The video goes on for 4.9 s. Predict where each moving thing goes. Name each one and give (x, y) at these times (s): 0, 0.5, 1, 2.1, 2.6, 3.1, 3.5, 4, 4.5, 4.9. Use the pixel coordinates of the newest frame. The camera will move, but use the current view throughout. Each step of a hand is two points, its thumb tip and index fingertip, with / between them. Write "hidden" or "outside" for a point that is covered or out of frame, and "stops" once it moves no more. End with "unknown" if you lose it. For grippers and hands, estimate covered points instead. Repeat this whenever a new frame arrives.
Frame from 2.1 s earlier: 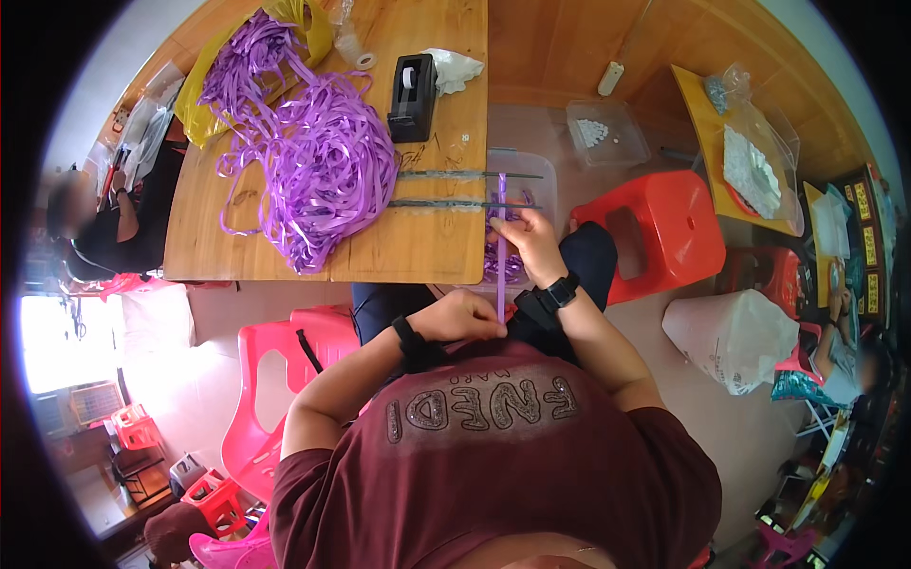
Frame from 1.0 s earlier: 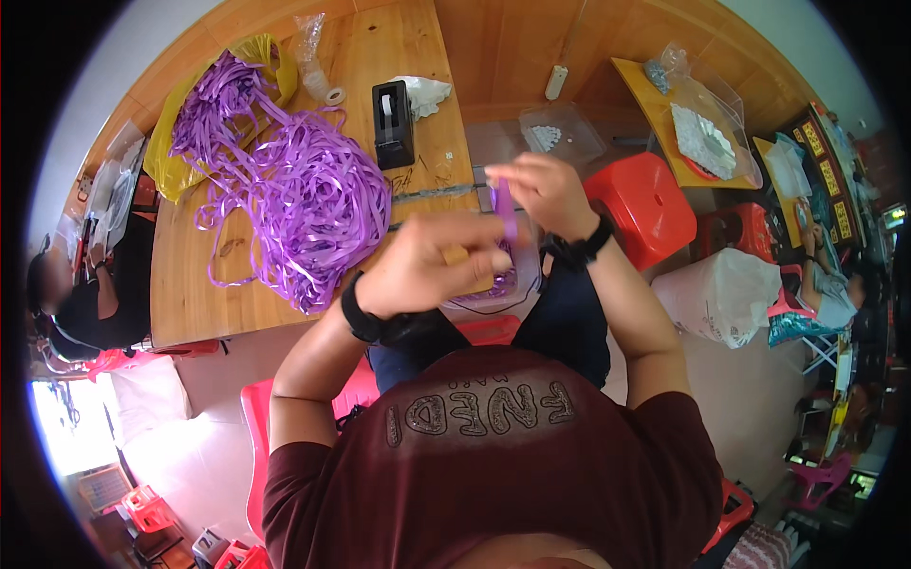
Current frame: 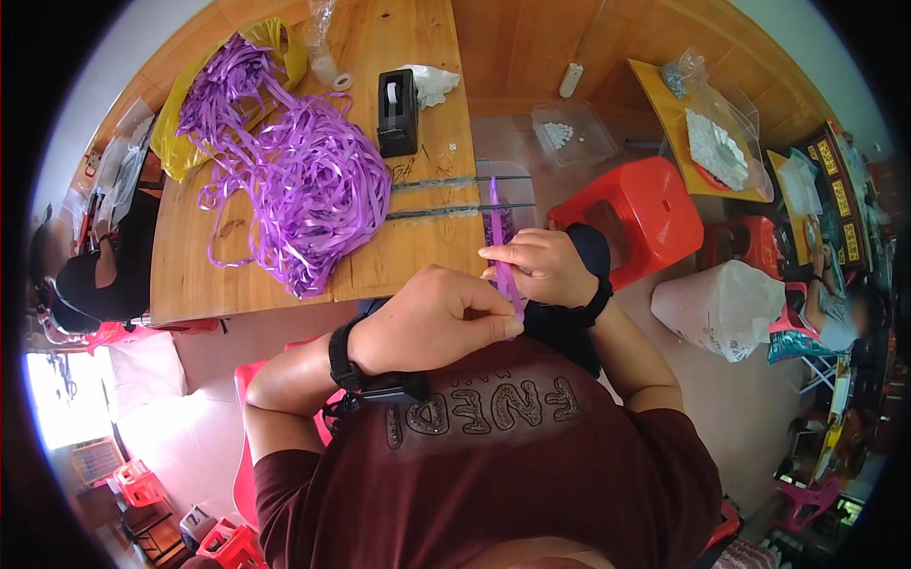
purple ribbon loop: (503, 259) (511, 181) (493, 182) (494, 196) (494, 196) (494, 196) (493, 197) (487, 198) (486, 196) (489, 215)
left hand: (509, 329)/(508, 327) (495, 225)/(504, 198) (483, 183)/(483, 178) stops
right hand: (495, 272)/(489, 256) (513, 152)/(498, 141) (486, 163)/(484, 165) (422, 380)/(408, 385) (411, 380)/(396, 383) (423, 379)/(400, 380) (488, 315)/(494, 317) (472, 210)/(477, 201) (475, 217)/(480, 213) (483, 260)/(491, 274)

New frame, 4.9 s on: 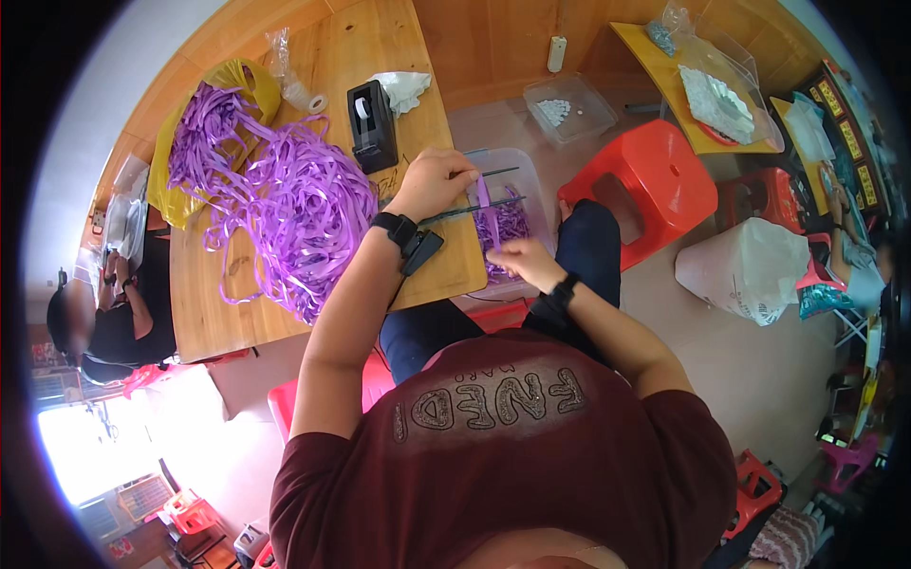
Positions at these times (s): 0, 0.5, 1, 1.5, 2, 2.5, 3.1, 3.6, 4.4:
purple ribbon loop: (487, 211) (495, 230) (494, 220) (486, 173) (486, 177) (489, 192) stops
left hand: (472, 175)/(472, 174) (475, 173)/(474, 176) (474, 174)/(474, 176) (453, 151)/(458, 160) (469, 162)/(471, 162) (477, 175)/(476, 172) (477, 177)/(476, 174) (481, 193)/(482, 211) (494, 208)/(497, 228)
right hand: (489, 257)/(500, 269) (507, 298)/(493, 291) (512, 277)/(493, 268) (474, 151)/(467, 141) (477, 156)/(470, 146) (494, 204)/(479, 183) (487, 211)/(480, 227) (494, 208)/(492, 228) (374, 121)/(384, 128)

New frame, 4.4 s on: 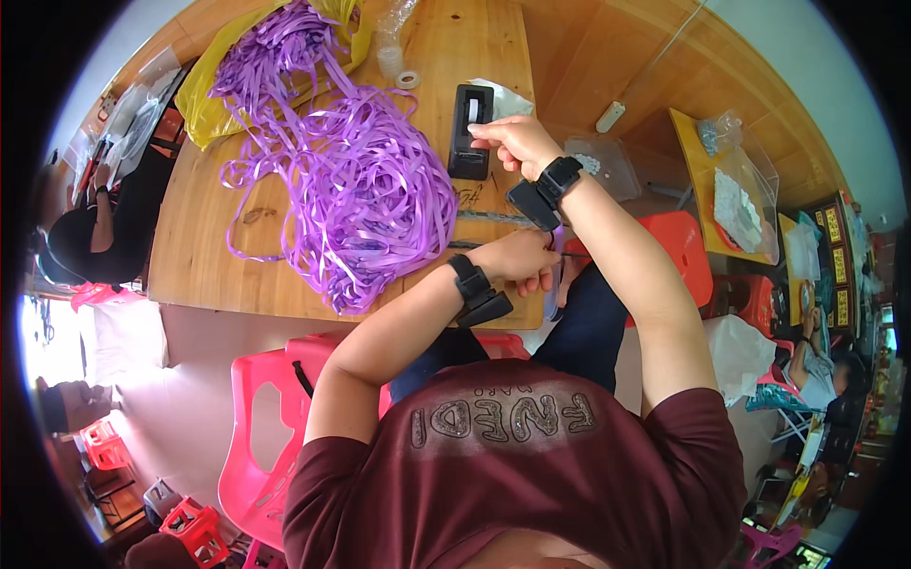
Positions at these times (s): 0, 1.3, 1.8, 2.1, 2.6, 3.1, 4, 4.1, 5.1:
purple ribbon loop: (558, 239) (554, 241) (554, 246) (553, 251) (555, 242) (551, 240) (552, 240) (553, 234) (582, 246)
left hand: (556, 256)/(549, 274) (558, 278)/(552, 256) (555, 278)/(547, 259) (555, 277)/(550, 255) (553, 277)/(545, 252) (553, 275)/(544, 254) (552, 275)/(549, 256) (553, 277)/(550, 257) (538, 264)/(542, 251)
right hand: (472, 130)/(474, 139) (562, 233)/(570, 238) (563, 236)/(576, 231) (557, 241)/(555, 238) (575, 222)/(570, 220) (564, 237)/(552, 237) (570, 224)/(544, 235) (549, 241)/(541, 245) (588, 234)/(579, 237)

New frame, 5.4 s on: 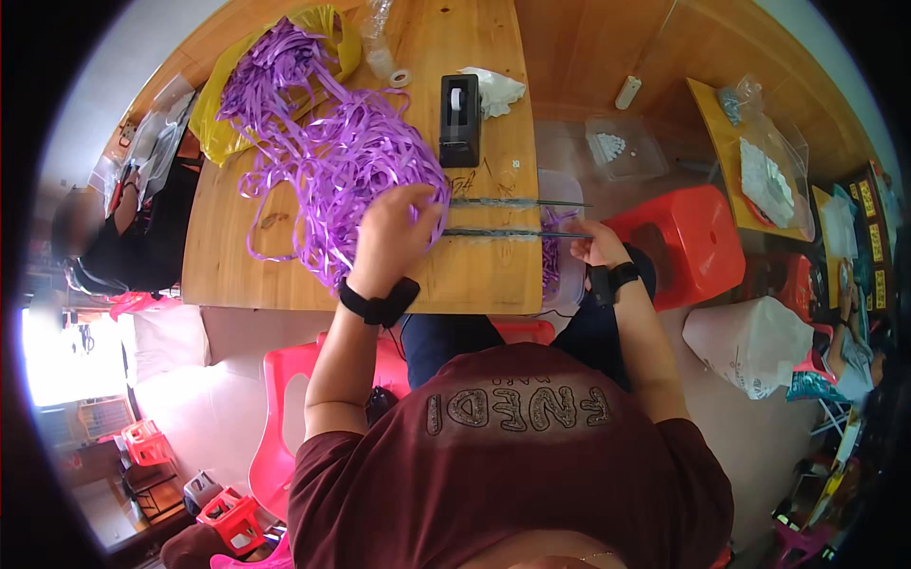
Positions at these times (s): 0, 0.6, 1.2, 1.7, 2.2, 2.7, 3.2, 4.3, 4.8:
purple ribbon loop: hidden (548, 307) (498, 271) (517, 260) (493, 261) (478, 241) (464, 242) (454, 235) (454, 243)
left hand: (438, 210)/(431, 189) (541, 296)/(546, 287) (444, 250)/(449, 228) (372, 223)/(368, 217) (375, 220)/(370, 211) (431, 239)/(427, 236) (436, 241)/(435, 239) (434, 233)/(434, 225) (439, 238)/(443, 228)
right hand: (583, 223)/(577, 222) (545, 272)/(540, 259) (561, 263)/(548, 268) (595, 264)/(582, 262) (541, 295)/(540, 287) (494, 279)/(501, 271) (471, 264)/(470, 251) (470, 240)/(469, 228) (467, 245)/(465, 231)

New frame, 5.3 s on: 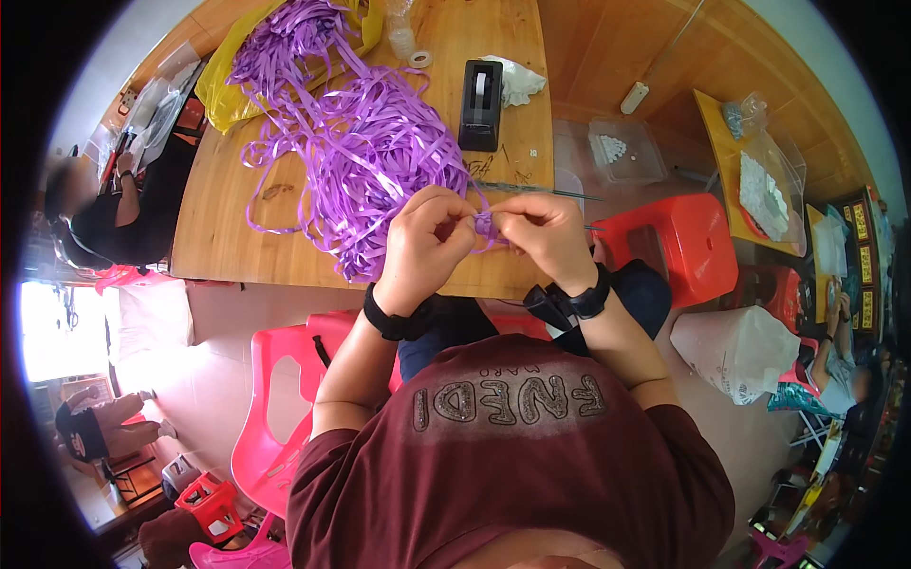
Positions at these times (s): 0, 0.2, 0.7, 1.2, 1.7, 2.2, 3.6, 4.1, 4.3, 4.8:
purple ribbon loop: (484, 225) (483, 224) (475, 217) (473, 210) (465, 211) (437, 205) (561, 223) (626, 264) (629, 258) (626, 245)
left hand: (462, 220)/(464, 214) (444, 216)/(448, 209) (445, 220)/(452, 213) (434, 227)/(442, 222) (356, 189)/(369, 182) (215, 186)/(222, 186) (557, 231)/(554, 218) (611, 305)/(606, 296) (613, 295)/(606, 296) (604, 257)/(604, 270)
right hand: (500, 219)/(490, 216) (531, 199)/(516, 200) (497, 207)/(490, 197) (539, 176)/(534, 169) (586, 168)/(583, 160) (618, 185)/(616, 179) (560, 233)/(563, 201) (638, 233)/(631, 212) (642, 232)/(635, 218) (649, 251)/(642, 238)

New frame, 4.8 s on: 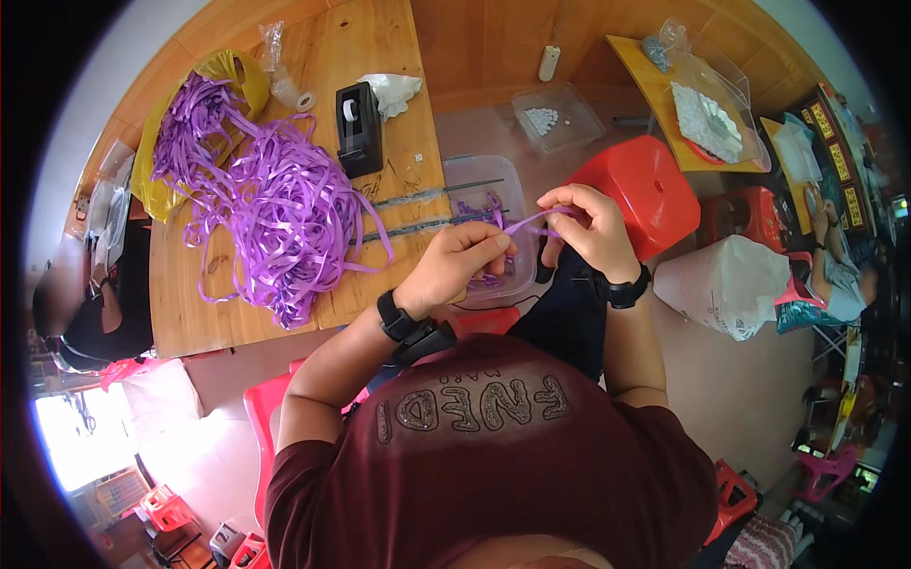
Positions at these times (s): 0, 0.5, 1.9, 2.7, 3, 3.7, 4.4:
purple ribbon loop: (527, 220) (535, 227) (476, 234) (478, 247) (485, 243) (480, 248) (481, 250)
left hand: (503, 241)/(511, 252) (523, 286)/(526, 257) (456, 204)/(465, 180) (491, 319)/(474, 320) (483, 308)/(482, 301) (488, 328)/(486, 319) (486, 334)/(488, 328)
right hand: (555, 219)/(545, 207) (540, 191)/(530, 183) (488, 286)/(488, 291) (483, 310)/(482, 318) (485, 320)/(499, 318) (483, 334)/(490, 333) (490, 337)/(489, 336)

